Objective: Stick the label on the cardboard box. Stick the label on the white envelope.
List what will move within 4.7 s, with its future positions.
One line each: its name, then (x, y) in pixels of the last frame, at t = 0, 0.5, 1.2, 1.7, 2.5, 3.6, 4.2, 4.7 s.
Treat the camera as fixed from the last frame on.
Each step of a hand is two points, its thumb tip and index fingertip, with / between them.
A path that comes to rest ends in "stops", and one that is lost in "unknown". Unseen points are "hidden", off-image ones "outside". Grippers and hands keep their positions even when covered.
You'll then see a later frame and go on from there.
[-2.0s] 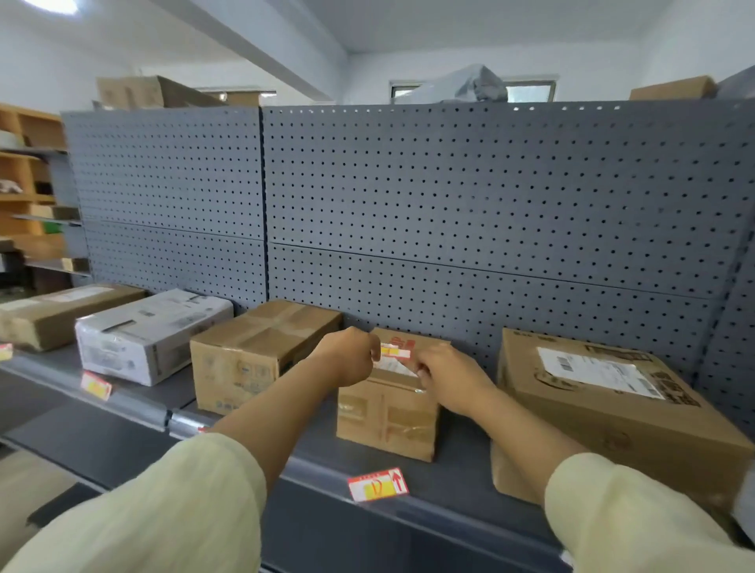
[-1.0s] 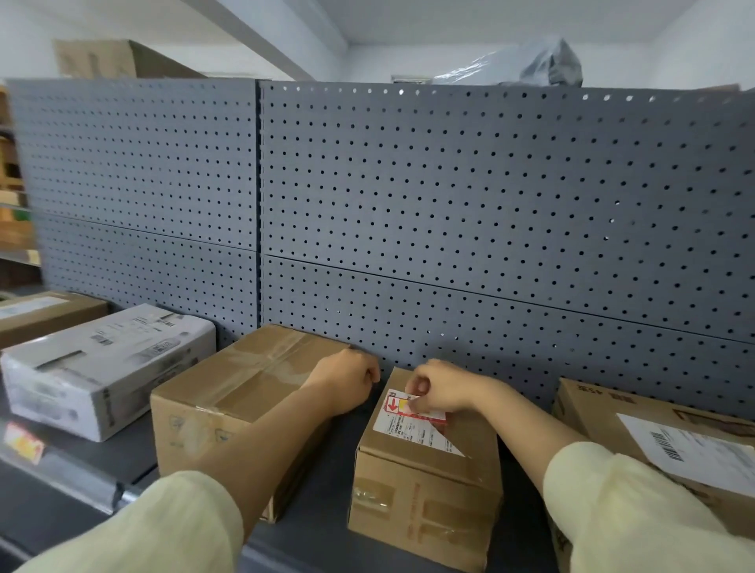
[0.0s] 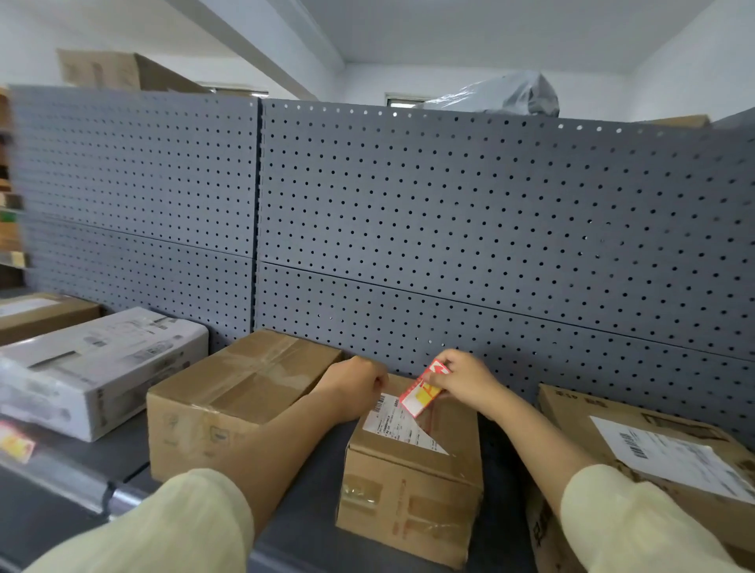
red and yellow label F: (423, 389) (458, 419) outside outside outside outside outside outside
left hand: (375, 377)/(380, 385) (402, 399)/(410, 412) outside outside outside outside outside outside
right hand: (424, 376)/(430, 373) (465, 410)/(458, 408) outside outside outside outside outside outside

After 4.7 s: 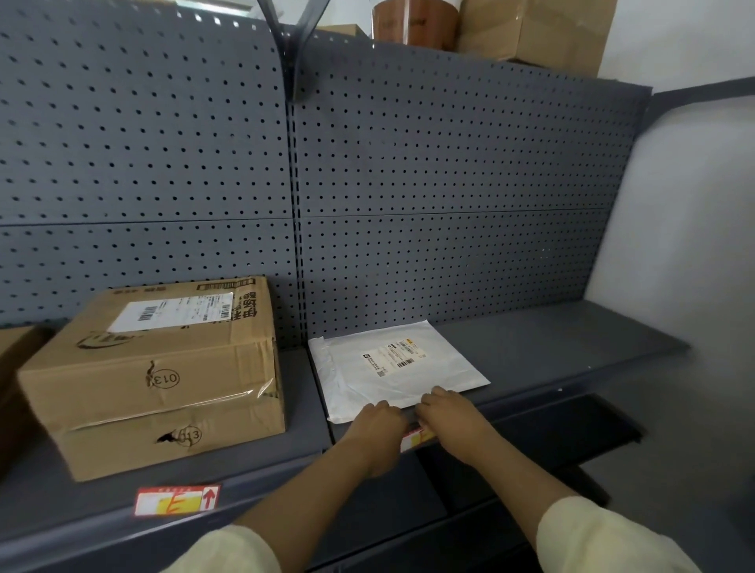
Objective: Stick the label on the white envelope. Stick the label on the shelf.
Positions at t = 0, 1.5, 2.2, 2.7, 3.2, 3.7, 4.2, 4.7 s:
red and yellow label E: (177, 500) (177, 500) (177, 500) (182, 499) (192, 505) stops
left hand: (392, 433)/(408, 413) (365, 465)/(386, 425) (126, 514)/(152, 472) (117, 512)/(143, 486) (122, 540)/(150, 495) (133, 542)/(165, 493) (133, 538)/(165, 488) (126, 549)/(165, 491)
right hand: (440, 418)/(424, 413) (445, 447)/(432, 429) (266, 479)/(247, 468) (222, 501)/(210, 492) (236, 493)/(220, 484) (227, 500)/(208, 485) (221, 502)/(205, 485) (213, 507)/(199, 488)

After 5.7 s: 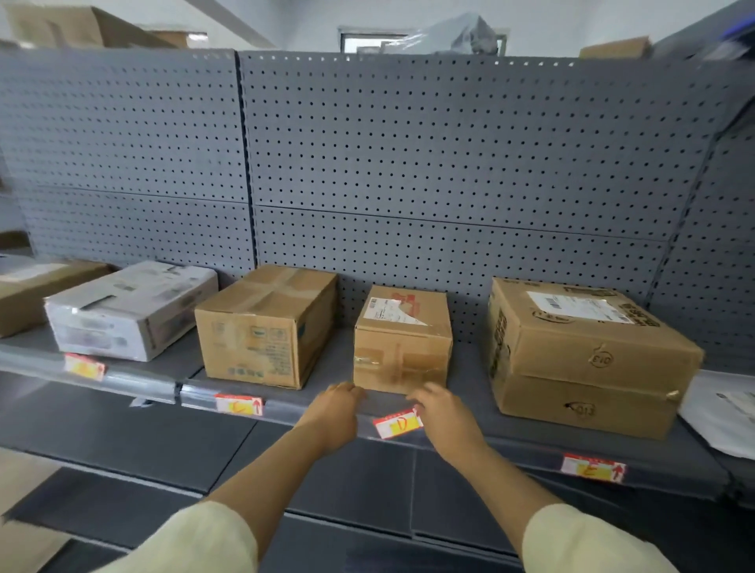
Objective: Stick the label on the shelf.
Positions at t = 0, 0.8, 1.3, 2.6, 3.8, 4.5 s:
left hand: (349, 410)/(365, 387) (345, 403)/(365, 385) (349, 407)/(369, 388) (212, 411)/(235, 390) (203, 406)/(234, 392) (106, 398)/(139, 378)
right hand: (420, 401)/(409, 395) (421, 426)/(412, 421) (421, 427)/(409, 416) (294, 405)/(282, 398) (268, 409)/(260, 402) (164, 394)/(153, 393)

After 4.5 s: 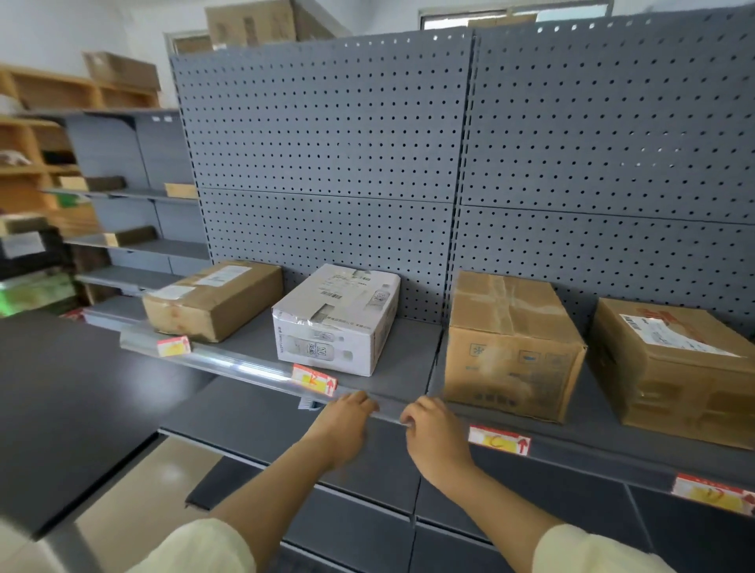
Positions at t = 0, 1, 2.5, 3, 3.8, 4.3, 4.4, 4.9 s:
red and yellow label B: (314, 379) (308, 382) (299, 385) (290, 384) (275, 381) stops
left hand: (359, 420)/(378, 398) (272, 389)/(302, 363) (275, 393)/(301, 373) (219, 394)/(243, 369) (135, 347)/(162, 325) (137, 350)/(166, 334) stops
right hand: (418, 421)/(402, 417) (327, 383)/(324, 376) (322, 391)/(315, 380) (293, 421)/(281, 400) (182, 337)/(182, 337) (183, 344)/(183, 344) (184, 345)/(183, 342) (187, 351)/(186, 345)

